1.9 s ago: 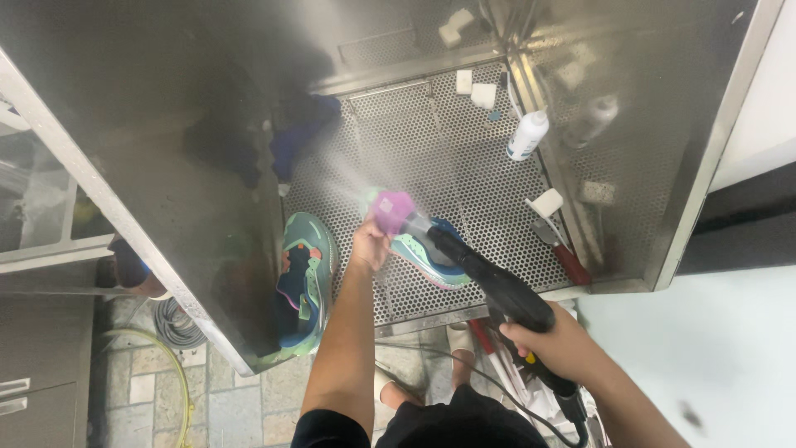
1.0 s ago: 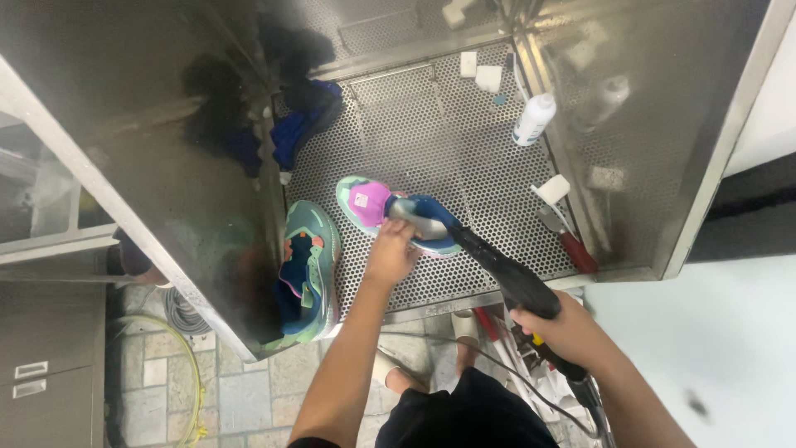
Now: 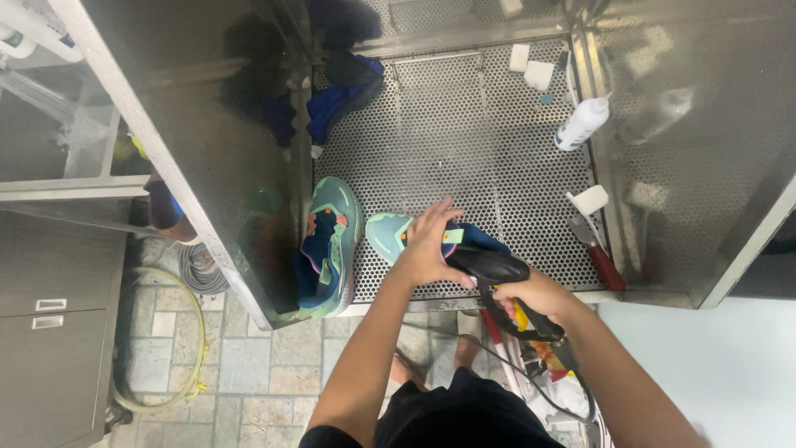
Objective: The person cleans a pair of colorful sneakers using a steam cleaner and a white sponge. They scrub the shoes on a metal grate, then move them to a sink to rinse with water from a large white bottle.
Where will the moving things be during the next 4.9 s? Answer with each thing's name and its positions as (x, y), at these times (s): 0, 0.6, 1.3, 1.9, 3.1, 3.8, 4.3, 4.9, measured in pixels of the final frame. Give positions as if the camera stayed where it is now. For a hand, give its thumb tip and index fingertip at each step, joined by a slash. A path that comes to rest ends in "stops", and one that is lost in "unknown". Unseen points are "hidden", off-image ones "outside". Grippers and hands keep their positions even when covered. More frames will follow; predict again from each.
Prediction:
green and blue sneaker: (417, 243) (416, 248) (415, 247) (415, 247) (428, 250) (430, 249) (426, 249) (432, 195)
black steam cleaner gun: (494, 270) (500, 270) (501, 267) (502, 265) (531, 265) (529, 264) (516, 266) (581, 269)
left hand: (468, 282)/(456, 216) (469, 285)/(465, 235) (470, 285)/(466, 236) (467, 282)/(466, 237) (464, 279)/(464, 236) (465, 280)/(462, 234) (464, 281)/(463, 234) (459, 197)/(405, 183)
right hand: (496, 297)/(503, 298) (497, 294)/(503, 296) (500, 294)/(507, 298) (500, 291)/(508, 297) (532, 291)/(551, 300) (530, 292)/(547, 300) (527, 291)/(539, 294) (577, 314)/(575, 293)

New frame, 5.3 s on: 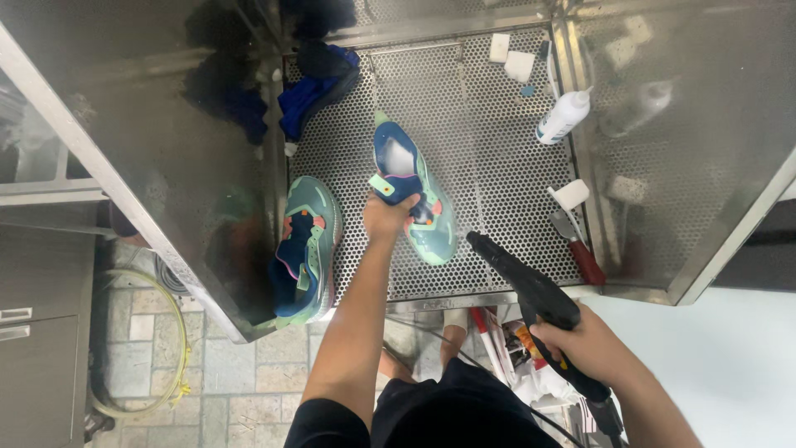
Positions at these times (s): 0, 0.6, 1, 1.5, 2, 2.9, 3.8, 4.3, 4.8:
green and blue sneaker: (412, 190) (416, 193) (406, 186) (410, 173) stops
black steam cleaner gun: (537, 295) (532, 291) (541, 286) (536, 284) (529, 280) (528, 276) (538, 286) (506, 292) (495, 291)
left hand: (417, 197)/(392, 193) (412, 209)/(389, 203) (436, 225)/(424, 214) (448, 223)/(436, 194) (441, 208)/(426, 197) (441, 208)/(425, 196) (439, 237)/(411, 214) (409, 252)/(390, 214) (412, 216)/(407, 212)
right hand: (532, 328)/(544, 335) (528, 329)/(531, 317) (535, 324)/(538, 316) (531, 313)/(537, 312) (525, 309)/(533, 310) (522, 304)/(531, 305) (531, 318)/(535, 320) (503, 323)/(509, 325) (493, 322)/(501, 321)

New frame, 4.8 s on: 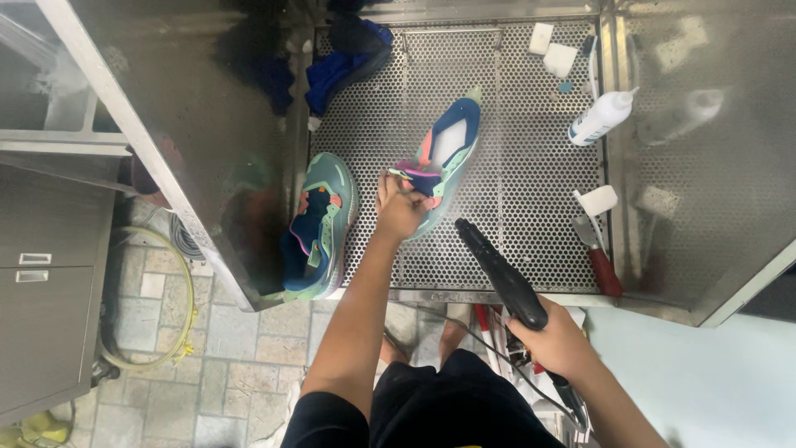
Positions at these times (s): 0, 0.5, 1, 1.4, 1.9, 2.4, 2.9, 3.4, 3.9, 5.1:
black steam cleaner gun: (512, 289) (504, 292) (503, 294) (502, 294) (548, 284) (541, 285) (528, 278) (521, 282) (519, 280) (512, 284)
left hand: (434, 203)/(428, 199) (436, 201)/(427, 200) (436, 202)/(425, 200) (436, 204)/(426, 193) (443, 233)/(418, 202) (414, 230)/(392, 191) (426, 240)/(415, 196) (431, 241)/(413, 214) (442, 240)/(416, 209) (440, 240)/(430, 207)
right hand: (507, 319)/(515, 319) (501, 323)/(507, 314) (496, 324)/(501, 319) (497, 324)/(503, 326) (537, 312)/(536, 311) (533, 315)/(534, 319) (521, 307)/(528, 308) (514, 311)/(520, 316) (514, 312)/(520, 309) (509, 316)/(518, 315)

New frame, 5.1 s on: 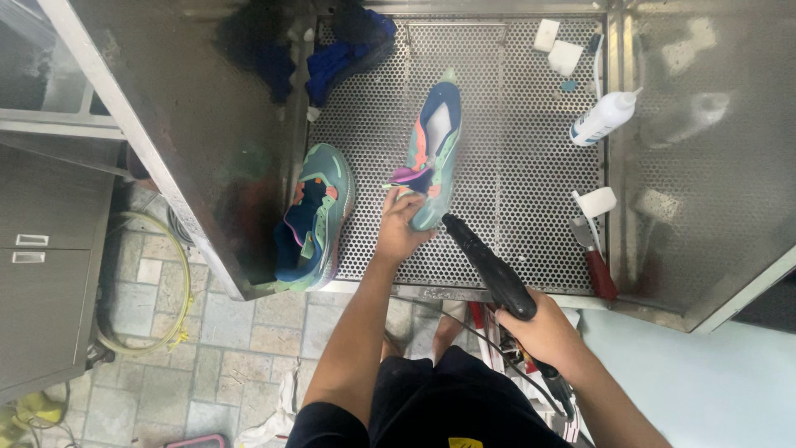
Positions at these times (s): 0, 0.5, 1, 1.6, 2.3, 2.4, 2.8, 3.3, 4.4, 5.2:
green and blue sneaker: (432, 156) (430, 155) (432, 153) (429, 151) (408, 194) (422, 202) (401, 223) (495, 164) (399, 241) outside
green and blue sneaker: (315, 217) (315, 217) (315, 217) (315, 217) (315, 217) (315, 217) (315, 217) (346, 212) (347, 274) (130, 424)
black steam cleaner gun: (502, 283) (501, 285) (502, 283) (520, 263) (567, 186) (567, 186) (567, 186) (567, 186) (567, 186) hidden
left hand: (433, 237)/(425, 203) (431, 236)/(423, 202) (433, 235)/(425, 201) (434, 234)/(425, 197) (412, 235)/(409, 212) (411, 241)/(418, 220) (338, 236)/(379, 231) (362, 274)/(347, 261) (362, 293)/(360, 267) (188, 402)/(202, 380)
right hand: (499, 315)/(508, 315) (495, 313)/(505, 311) (495, 311)/(503, 316) (510, 291)/(515, 285) (504, 230)/(532, 183) (461, 234)/(485, 179) (430, 213)/(433, 166) (504, 178)/(491, 169) (433, 293)/(413, 266) (173, 440)/(170, 391)

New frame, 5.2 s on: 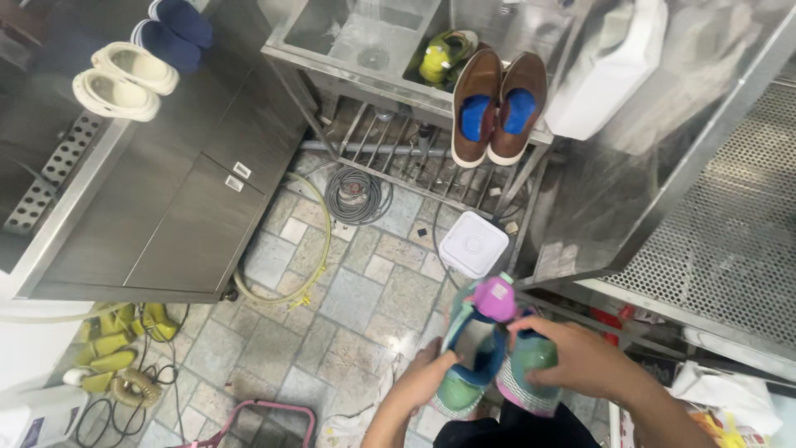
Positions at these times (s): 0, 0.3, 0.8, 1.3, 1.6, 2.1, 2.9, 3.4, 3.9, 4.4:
green and blue sneaker: (529, 361) (406, 220) (405, 44) (459, 62) (477, 57) (457, 60) stops
green and blue sneaker: (474, 348) (357, 251) (285, 114) (308, 82) (311, 79) outside stops
large white plastic jug: (604, 68) (604, 68) (604, 68) (604, 68) (604, 68) (604, 68) (662, 20) (490, 7) (376, 72) (397, 61)
left hand: (458, 352)/(440, 337) (353, 283)/(367, 281) (298, 162)/(299, 162) (306, 127)/(308, 127) (294, 121)/(303, 123) (391, 104)/(391, 103) (424, 8)/(428, 5) outside (357, 52)/(376, 26) (384, 31)/outside
right hand: (528, 380)/(508, 332) (436, 272)/(425, 240) (430, 125)/(422, 102) (474, 155)/(464, 138) (478, 157)/(474, 139) (667, 105)/(698, 91) (695, 63)/(728, 54) (539, 90)/(561, 61) (389, 82)/(399, 62) (408, 80)/(418, 59)

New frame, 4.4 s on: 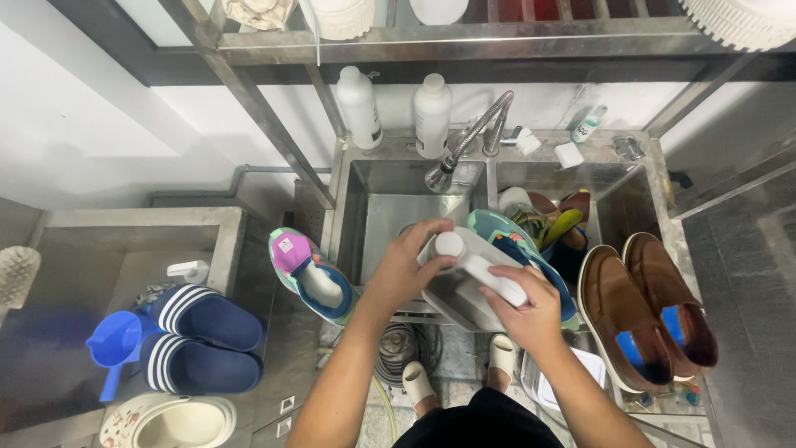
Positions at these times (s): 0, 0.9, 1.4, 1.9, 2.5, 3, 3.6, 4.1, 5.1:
large white plastic jug: (475, 284) (505, 276) (491, 280) (458, 277) (471, 296) (508, 311) (497, 344) (483, 346) (489, 311)
white jug cap: (448, 245) (481, 237) (462, 241) (452, 338) (439, 317) (433, 305) hidden hidden hidden
left hand: (456, 260)/(450, 220) (498, 253)/(482, 228) (466, 265)/(478, 237) (492, 405)/(523, 361) (478, 411)/(498, 373) (420, 309)/(441, 290) (479, 340)/(498, 340) (466, 338)/(486, 368) (440, 344)/(454, 353)
right hand: (485, 292)/(493, 271) (519, 301)/(518, 275) (511, 301)/(514, 274) (516, 309)/(525, 276) (525, 312)/(537, 298) (543, 333)/(551, 324) (505, 307)/(525, 300) (474, 274)/(504, 270) (465, 249)/(491, 249)

